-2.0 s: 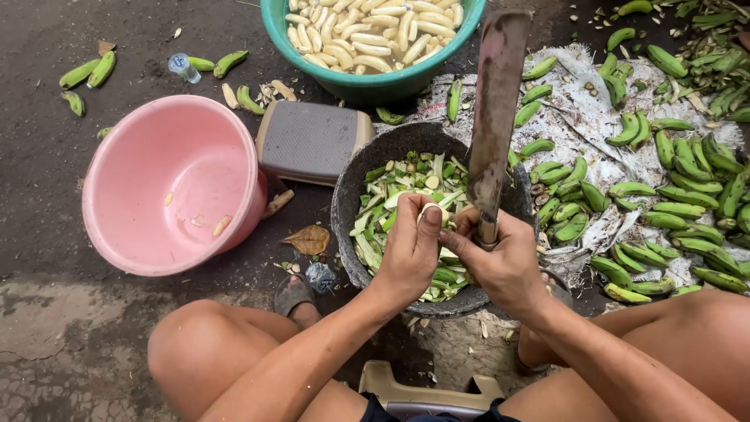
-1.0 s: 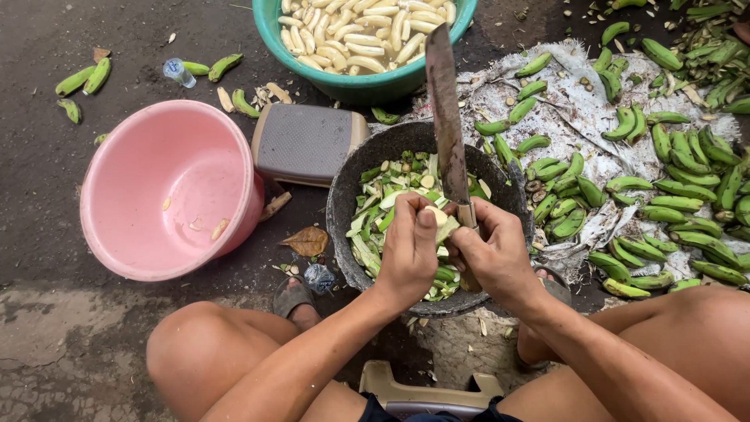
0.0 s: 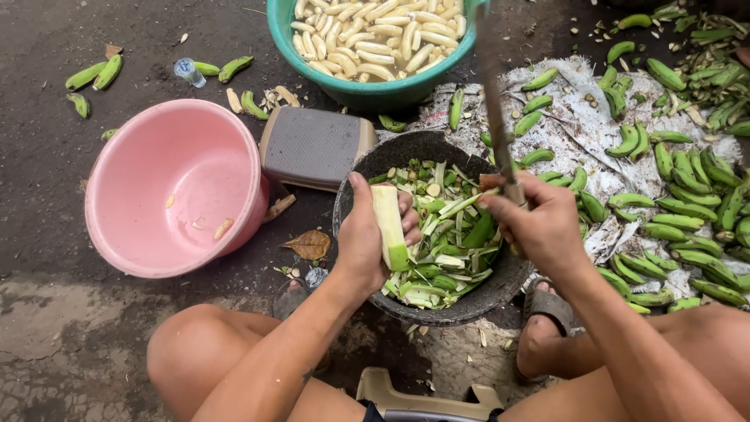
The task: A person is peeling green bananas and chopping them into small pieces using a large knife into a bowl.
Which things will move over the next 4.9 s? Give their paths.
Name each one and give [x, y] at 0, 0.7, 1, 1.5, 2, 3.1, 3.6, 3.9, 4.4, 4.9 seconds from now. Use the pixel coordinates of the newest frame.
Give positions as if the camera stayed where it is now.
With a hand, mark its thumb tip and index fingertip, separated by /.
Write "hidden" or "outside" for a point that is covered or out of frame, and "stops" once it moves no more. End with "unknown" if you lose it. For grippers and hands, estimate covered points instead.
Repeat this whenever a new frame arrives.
large cleaver knife: [497, 117] [384, 255] [392, 229] [391, 277] [421, 197] [419, 210] [434, 188] [398, 280] [412, 228] [403, 239]
green banana: [390, 226] [383, 208] [382, 203] [390, 220] [403, 244] [405, 248] [408, 241] [391, 228] [396, 252] [402, 227]
left hand: [351, 174]/[398, 196] [330, 176]/[378, 191] [333, 174]/[381, 199] [360, 178]/[395, 199] [387, 185]/[418, 204] [393, 192]/[414, 213] [370, 197]/[415, 222] [363, 189]/[400, 203] [363, 188]/[401, 199] [379, 190]/[416, 212]
right hand: [484, 197]/[506, 221] [427, 283]/[459, 288] [437, 256]/[459, 274] [439, 296]/[463, 281] [462, 233]/[498, 257] [462, 248]/[487, 272] [465, 228]/[500, 262] [441, 300]/[468, 298] [456, 261]/[472, 262] [449, 273]/[465, 275]

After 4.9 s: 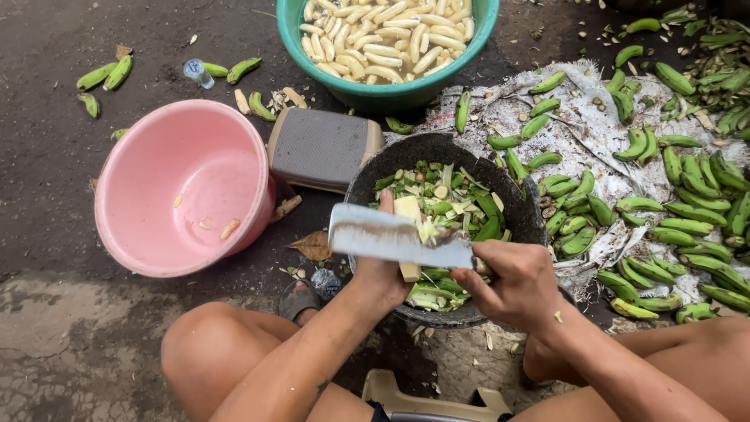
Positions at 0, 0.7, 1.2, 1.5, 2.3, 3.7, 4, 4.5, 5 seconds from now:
large cleaver knife: [410, 240] [481, 140] [468, 185] [508, 159] [565, 121] [488, 186] [442, 254] [470, 195] [461, 242]
green banana: [409, 229] [428, 288] hidden hidden hidden hidden hidden hidden hidden
green banana: hidden hidden hidden hidden hidden [444, 213] [455, 233] [439, 224] [444, 227]
left hand: [386, 192]/[423, 214] [428, 251]/[438, 270] [395, 133]/[410, 131] [439, 188]/[444, 181] [495, 246]/[479, 222] [463, 234]/[454, 218] [460, 254]/[460, 256] [457, 229]/[443, 209] [461, 257]/[465, 236]
right hand: [456, 275]/[471, 276] [519, 192]/[496, 225] [516, 211]/[462, 272] [545, 187]/[487, 242] [557, 171]/[512, 201] [524, 235]/[491, 254] [487, 281]/[512, 292] [509, 229]/[478, 269] [491, 265]/[513, 287]

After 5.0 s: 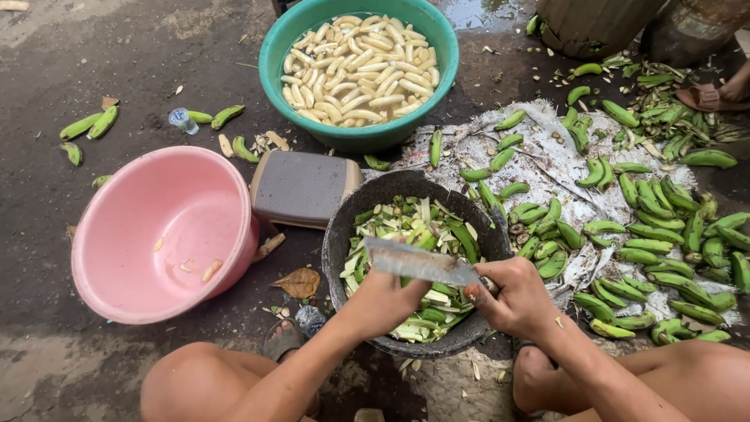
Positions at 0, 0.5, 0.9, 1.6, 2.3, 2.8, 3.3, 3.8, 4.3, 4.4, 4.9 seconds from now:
large cleaver knife: [431, 265] [424, 248] [439, 247] [430, 275] [414, 265] [405, 260] [452, 196] [439, 201] [411, 249] [449, 226] [416, 260]
green banana: [416, 252] [424, 283] [369, 234] [364, 245] [366, 243] [366, 238] [422, 258] [411, 246] [410, 282] [406, 268] [357, 227]
left hand: [433, 280]/[436, 260] [436, 302]/[437, 291] [375, 237]/[379, 208] [385, 255]/[373, 231] [355, 230]/[382, 227] [333, 214]/[363, 217] [444, 256]/[425, 233] [426, 253]/[407, 215] [421, 251]/[438, 259] [396, 232]/[407, 237] [371, 227]/[363, 201]
right hand: [460, 285]/[483, 306] [458, 277]/[475, 300] [480, 277]/[442, 323] [465, 303]/[441, 336] [447, 296]/[431, 333] [442, 284]/[427, 333] [429, 278]/[431, 257] [425, 273]/[425, 242] [420, 299]/[436, 267] [434, 298]/[439, 239] [455, 287]/[421, 329]

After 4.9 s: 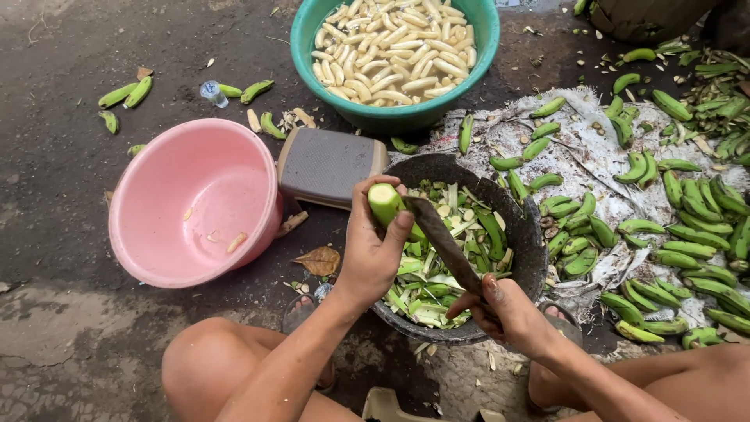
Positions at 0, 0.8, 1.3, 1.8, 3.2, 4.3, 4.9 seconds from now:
large cleaver knife: [448, 249] [441, 249] [442, 242] [501, 180] [445, 213] [404, 295] [412, 295]
green banana: [393, 211] [386, 218] [395, 217] [434, 232] [452, 264] [413, 236] [418, 237]
left hand: [408, 211]/[400, 184] [407, 220]/[404, 202] [403, 211]/[402, 197] [450, 230]/[433, 199] [457, 259]/[454, 230] [404, 206]/[422, 215] [407, 205]/[430, 214]
right hand: [489, 279]/[447, 319] [474, 274]/[459, 315] [484, 261]/[465, 293] [464, 266]/[458, 240] [455, 267]/[468, 274] [444, 309]/[466, 297] [454, 313]/[477, 313]

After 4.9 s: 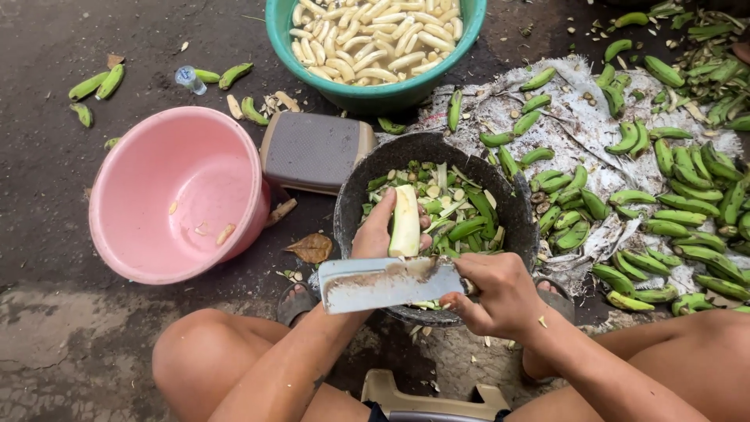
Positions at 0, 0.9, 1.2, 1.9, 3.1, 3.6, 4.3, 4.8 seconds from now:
large cleaver knife: [401, 282] [440, 187] [447, 195] [432, 246] [429, 218] [432, 233] [420, 242] [412, 229]
green banana: [404, 223] [409, 252] [394, 238] [375, 211] [383, 219] [385, 202] [370, 207] [376, 204]
left hand: [391, 189]/[416, 198] [406, 207]/[429, 217] [394, 196]/[401, 202] [395, 215]/[397, 193] [374, 198]/[400, 165] [383, 191]/[398, 174] [387, 211]/[391, 199] [359, 193]/[383, 188]
right hand: [443, 299]/[467, 297] [468, 210]/[497, 249] [489, 223]/[449, 274] [470, 276]/[428, 301] [472, 238]/[447, 278] [477, 272]/[442, 308] [461, 278]/[436, 316] [456, 255]/[438, 311]

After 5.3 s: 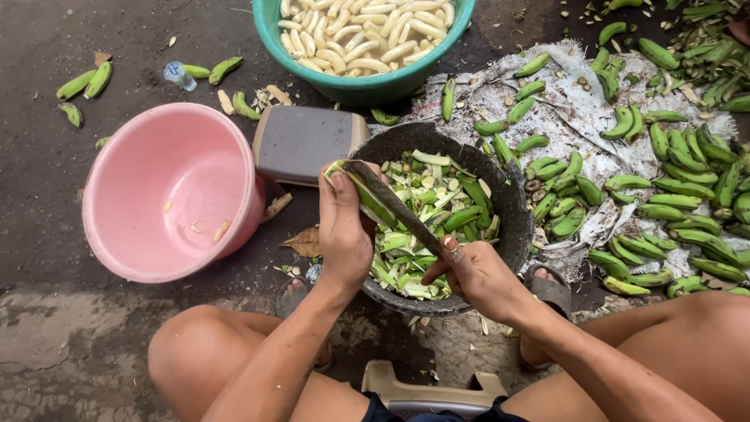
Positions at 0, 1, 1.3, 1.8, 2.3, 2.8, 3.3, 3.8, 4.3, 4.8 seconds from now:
large cleaver knife: [398, 211] [409, 204] [458, 151] [435, 134] [483, 96] [370, 283] [377, 251] [398, 178] [378, 283] [389, 252]
green banana: [363, 195] [372, 196] [405, 212] [427, 220] [396, 207] [378, 218] [389, 218] [392, 241] [386, 224] [403, 225]
left hand: [329, 180]/[358, 179] [333, 177]/[359, 173] [408, 185]/[415, 177] [427, 195]/[422, 169] [380, 167]/[402, 166] [365, 180]/[392, 184] [378, 186]/[404, 187] [389, 193]/[411, 215] [348, 175]/[392, 206] [360, 186]/[417, 209]
right hand: [448, 236]/[424, 290] [447, 229]/[419, 277] [430, 241]/[437, 234] [429, 221]/[429, 209] [469, 192]/[477, 205] [410, 294]/[447, 283] [416, 270]/[447, 274] [430, 211]/[464, 250] [424, 301]/[464, 288] [433, 276]/[459, 271]

